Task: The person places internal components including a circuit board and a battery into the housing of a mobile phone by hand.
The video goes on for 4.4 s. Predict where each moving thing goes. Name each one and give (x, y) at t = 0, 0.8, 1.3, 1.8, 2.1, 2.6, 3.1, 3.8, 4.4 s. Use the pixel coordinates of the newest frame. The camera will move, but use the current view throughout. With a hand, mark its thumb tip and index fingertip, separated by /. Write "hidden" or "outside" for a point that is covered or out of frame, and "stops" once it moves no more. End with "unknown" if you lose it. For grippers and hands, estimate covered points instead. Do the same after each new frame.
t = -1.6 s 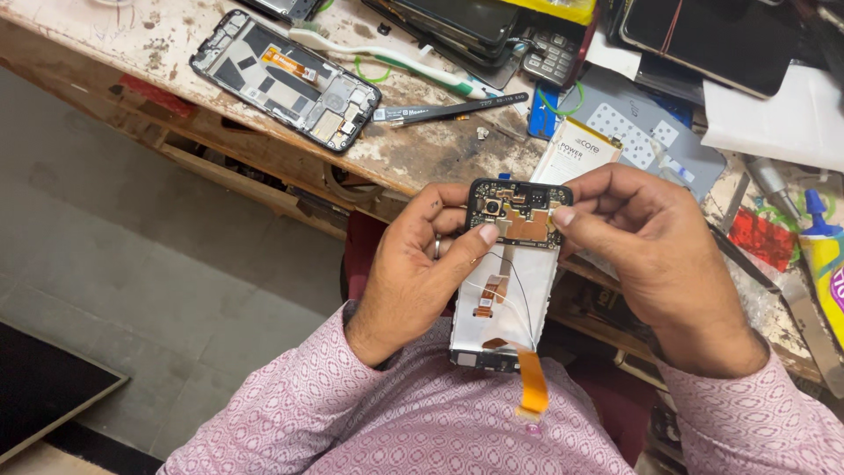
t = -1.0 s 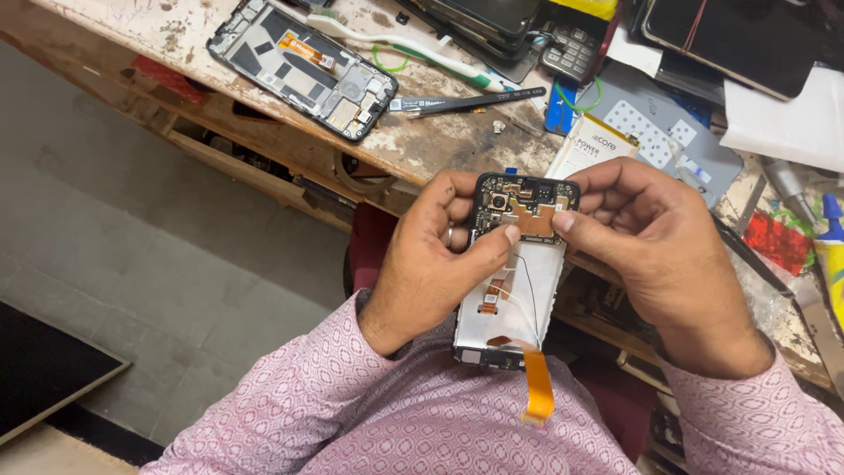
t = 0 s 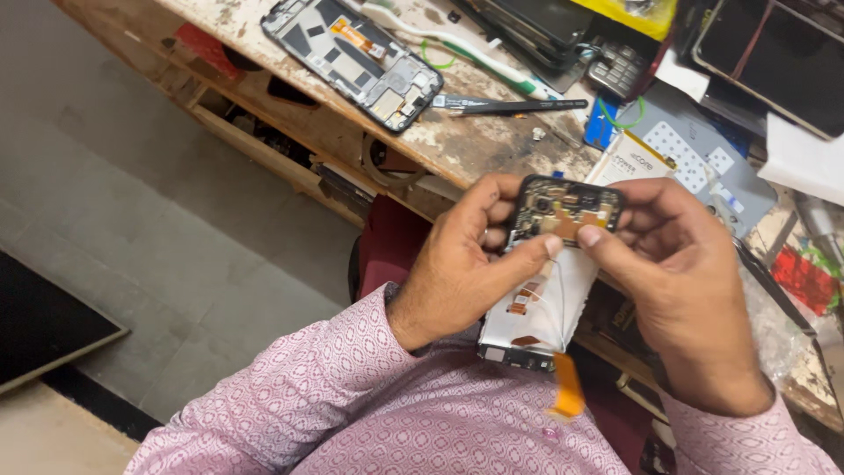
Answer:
open phone housing with circuit board: (549, 272) (547, 277) (544, 279) (541, 261) (543, 254) (543, 248) (539, 250) (544, 241) (549, 243)
left hand: (551, 245)/(543, 200) (536, 234)/(545, 206) (537, 234)/(540, 211) (524, 213)/(524, 188) (524, 209)/(523, 185) (523, 204)/(519, 182) (519, 208)/(516, 184) (526, 204)/(521, 178) (529, 200)/(524, 170)
right hand: (588, 232)/(602, 194) (582, 236)/(593, 201) (578, 235)/(588, 193) (541, 310)/(566, 268) (543, 297)/(561, 278) (553, 279)/(579, 255) (561, 266)/(571, 248) (549, 268)/(558, 244) (578, 268)/(577, 244)

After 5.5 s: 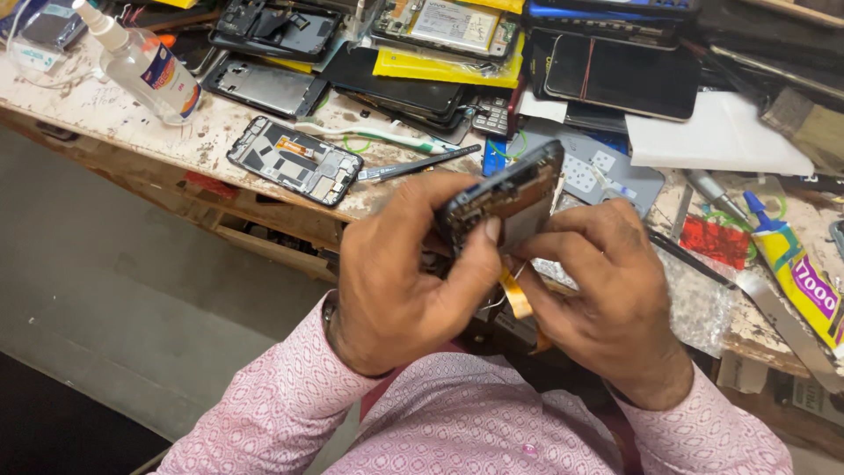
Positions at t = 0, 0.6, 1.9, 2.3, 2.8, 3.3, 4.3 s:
open phone housing with circuit board: (508, 218) (475, 259) (468, 291) (474, 301) stops
left hand: (489, 226)/(467, 186) (443, 221)/(439, 204) (447, 268)/(436, 253) (450, 284)/(439, 268) (454, 282)/(438, 267) (450, 279)/(436, 267) (458, 275)/(444, 257)
right hand: (519, 265)/(532, 245) (527, 249)/(567, 219) (500, 270)/(513, 253) (493, 273)/(493, 253) (487, 273)/(491, 257) (491, 272)/(495, 245) (548, 288)/(560, 273)

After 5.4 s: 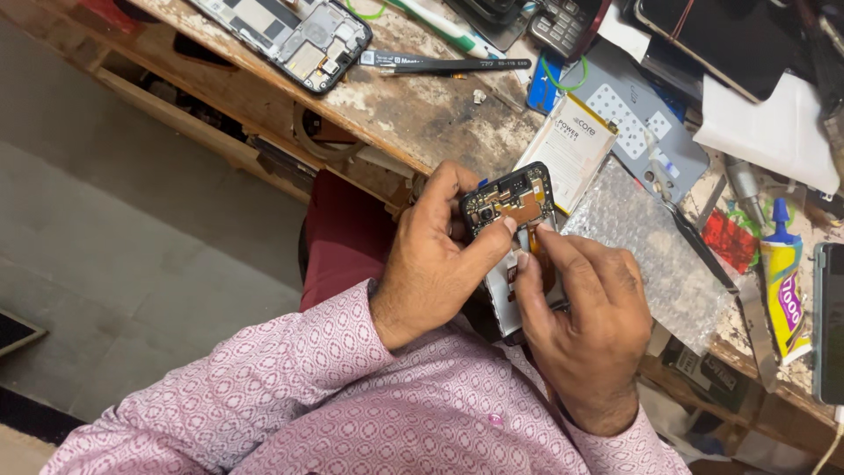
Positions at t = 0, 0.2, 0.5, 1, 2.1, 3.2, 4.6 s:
open phone housing with circuit board: (518, 251) (516, 249) (514, 246) (514, 245) (518, 261) (522, 233) (511, 240)
left hand: (508, 222)/(486, 201) (507, 222)/(484, 202) (506, 222)/(486, 202) (504, 218)/(483, 197) (502, 210)/(485, 192) (512, 205)/(493, 191) (486, 196)/(470, 178)
right hand: (528, 261)/(547, 229) (528, 262)/(543, 226) (523, 261)/(532, 222) (521, 266)/(525, 224) (533, 266)/(589, 248) (511, 262)/(513, 232) (529, 288)/(574, 211)

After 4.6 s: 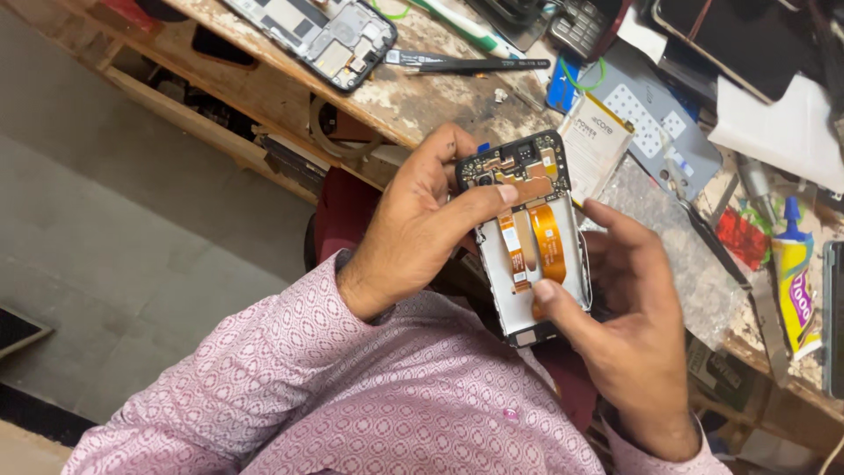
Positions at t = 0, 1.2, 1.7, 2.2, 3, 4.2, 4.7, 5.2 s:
open phone housing with circuit board: (526, 237) (526, 247) (519, 242) (506, 233) (487, 235) (488, 219) (490, 213) (501, 215)
white phone battery with yellow edge: (591, 145) (591, 145) (591, 145) (591, 145) (601, 147) (636, 248) (584, 246) (528, 247)
left hand: (505, 192)/(488, 174) (513, 199)/(492, 184) (503, 193)/(485, 176) (474, 181)/(462, 160) (452, 185)/(440, 166) (457, 172)/(438, 163) (459, 172)/(443, 158) (466, 173)/(450, 163)
right hand: (542, 286)/(588, 210) (550, 268)/(567, 219) (539, 291)/(558, 221) (604, 203)/(642, 175) (572, 204)/(619, 81) (650, 238)/(695, 193) (628, 248)/(647, 227) (578, 253)/(604, 258)

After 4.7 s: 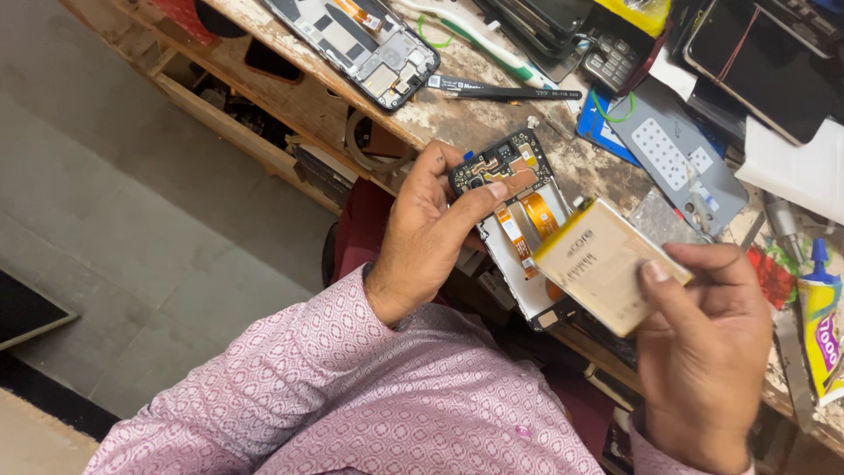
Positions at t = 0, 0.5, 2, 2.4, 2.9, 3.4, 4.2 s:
open phone housing with circuit board: (522, 230) (533, 232) (538, 248) (539, 251) (535, 258) stops
white phone battery with yellow edge: (612, 267) (556, 265) (544, 274) (557, 279) (545, 286) stops
left hand: (496, 189)/(480, 176) (502, 190)/(486, 181) (512, 211)/(497, 195) (516, 216)/(502, 200) (513, 212)/(502, 194) (516, 212)/(501, 191) (522, 216)/(510, 186)
right hand: (655, 271)/(675, 252) (605, 274)/(631, 280) (557, 276)/(612, 225) (526, 270)/(590, 196) (556, 270)/(590, 223) (532, 294)/(588, 212) (551, 273)/(574, 220)

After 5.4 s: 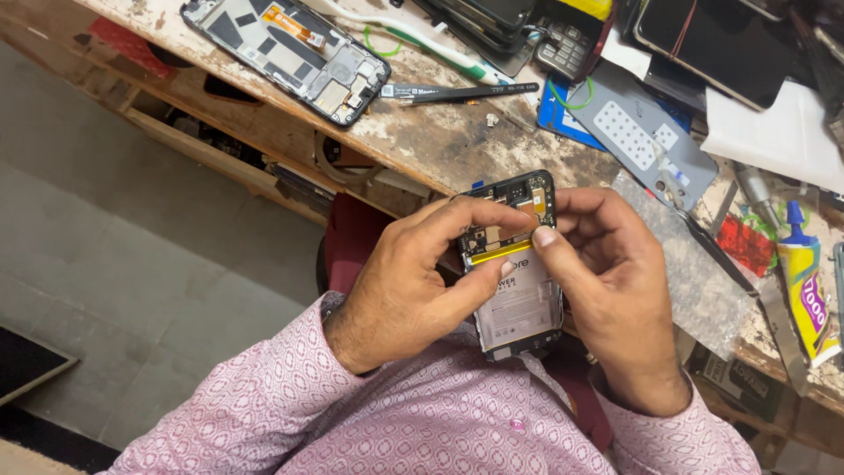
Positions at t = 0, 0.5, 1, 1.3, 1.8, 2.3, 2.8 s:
open phone housing with circuit board: (513, 267) (509, 270) (504, 270) (499, 266) (508, 266) (508, 269) (562, 257)
white phone battery with yellow edge: (514, 293) (512, 298) (508, 299) (503, 300) (505, 293) (505, 294) (554, 282)
left hand: (494, 269)/(518, 218) (489, 268)/(509, 217) (485, 249)/(510, 215) (482, 242)/(507, 212) (485, 270)/(512, 188) (487, 271)/(515, 184) (533, 278)/(517, 162)
right hand: (540, 234)/(544, 204) (539, 233)/(537, 202) (524, 231)/(532, 205) (519, 232)/(529, 207) (540, 226)/(546, 202) (540, 228)/(546, 195) (600, 222)/(608, 188)

